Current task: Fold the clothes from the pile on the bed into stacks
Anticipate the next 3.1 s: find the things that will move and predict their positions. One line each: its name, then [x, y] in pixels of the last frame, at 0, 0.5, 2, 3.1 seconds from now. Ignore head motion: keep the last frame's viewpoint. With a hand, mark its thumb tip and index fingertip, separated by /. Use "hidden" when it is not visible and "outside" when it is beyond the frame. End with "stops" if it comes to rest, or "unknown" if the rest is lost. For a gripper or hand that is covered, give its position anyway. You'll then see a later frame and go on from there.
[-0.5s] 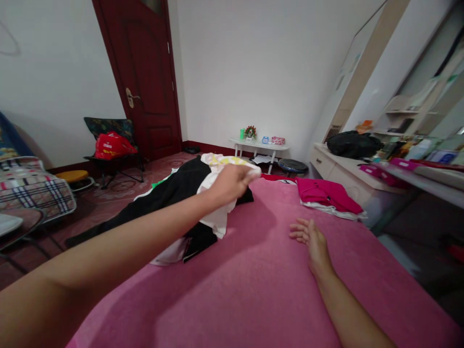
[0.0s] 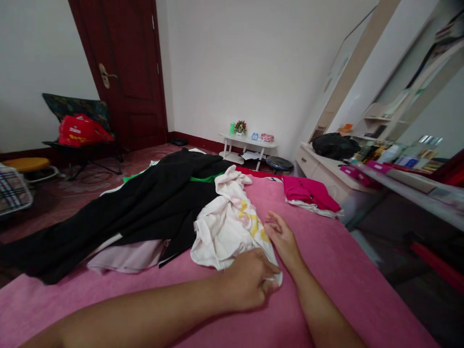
white T-shirt with yellow and pink lettering: [231, 224] [253, 240] [262, 264] [265, 228]
right hand: [268, 223]/[269, 212] [297, 216]/[297, 220] [272, 238]/[271, 226] [360, 205]/[371, 215]

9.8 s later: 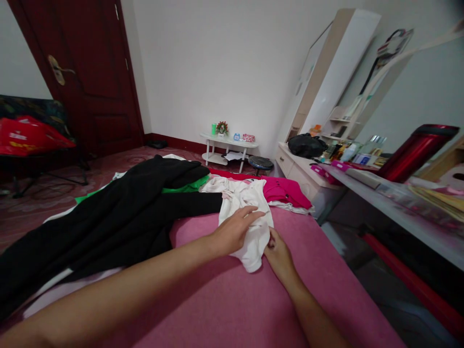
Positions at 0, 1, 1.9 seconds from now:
white T-shirt with yellow and pink lettering: [245, 213] [227, 217] [237, 224]
left hand: [243, 231]/[265, 215] [172, 235]/[179, 235] [186, 240]/[205, 233]
right hand: [261, 241]/[261, 227] [248, 245]/[245, 227] [288, 232]/[282, 232]

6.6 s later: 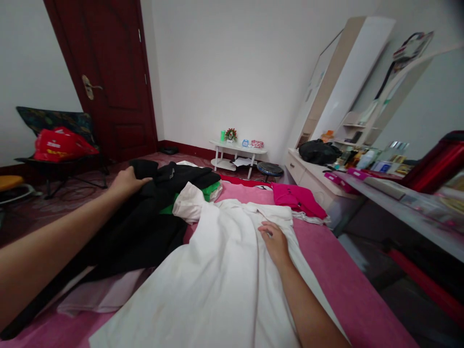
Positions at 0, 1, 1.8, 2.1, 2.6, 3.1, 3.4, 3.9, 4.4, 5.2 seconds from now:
white T-shirt with yellow and pink lettering: [228, 276] [228, 271] [240, 268] [237, 269] [248, 275] [238, 275] [238, 267] [248, 266] stops
right hand: [264, 230]/[259, 230] [265, 232]/[263, 222] [330, 231]/[347, 227] [294, 224]/[294, 212] [294, 237]/[290, 216] [292, 221]/[293, 215] [292, 216]/[302, 205] [286, 228]/[285, 225] [283, 229]/[287, 218] [276, 218]/[274, 212]

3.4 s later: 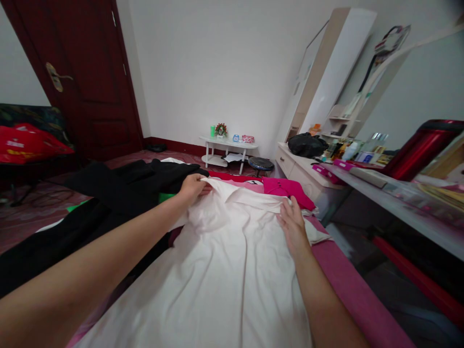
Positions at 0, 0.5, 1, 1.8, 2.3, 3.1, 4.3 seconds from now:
white T-shirt with yellow and pink lettering: [228, 266] [240, 264] [240, 264] [241, 264] [241, 257] [237, 253] [224, 278]
left hand: [207, 185]/[209, 182] [221, 212]/[222, 205] [221, 212]/[222, 210] [222, 215]/[225, 215] [225, 213]/[227, 207] [225, 211]/[227, 207] [192, 324]/[208, 284]
right hand: [281, 210]/[291, 198] [277, 222]/[275, 219] [274, 223]/[277, 212] [266, 212]/[264, 207] [262, 198]/[263, 188] [222, 196]/[220, 191] [238, 237]/[233, 228]

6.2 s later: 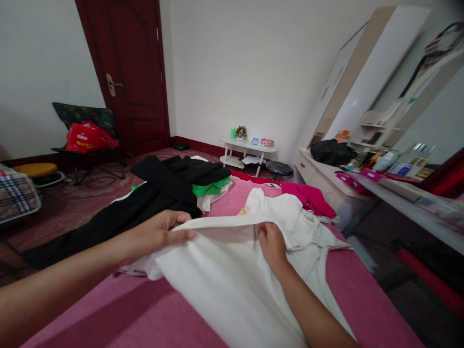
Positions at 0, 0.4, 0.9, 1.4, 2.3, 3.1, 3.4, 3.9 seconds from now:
white T-shirt with yellow and pink lettering: [254, 271] [256, 270] [255, 265] [268, 259] [268, 259] [268, 262] stops
left hand: [200, 234]/[188, 238] [193, 249]/[182, 249] [181, 302]/[189, 296] outside [261, 238]/[262, 225] stops
right hand: [262, 229]/[258, 227] [213, 248]/[211, 238] unknown

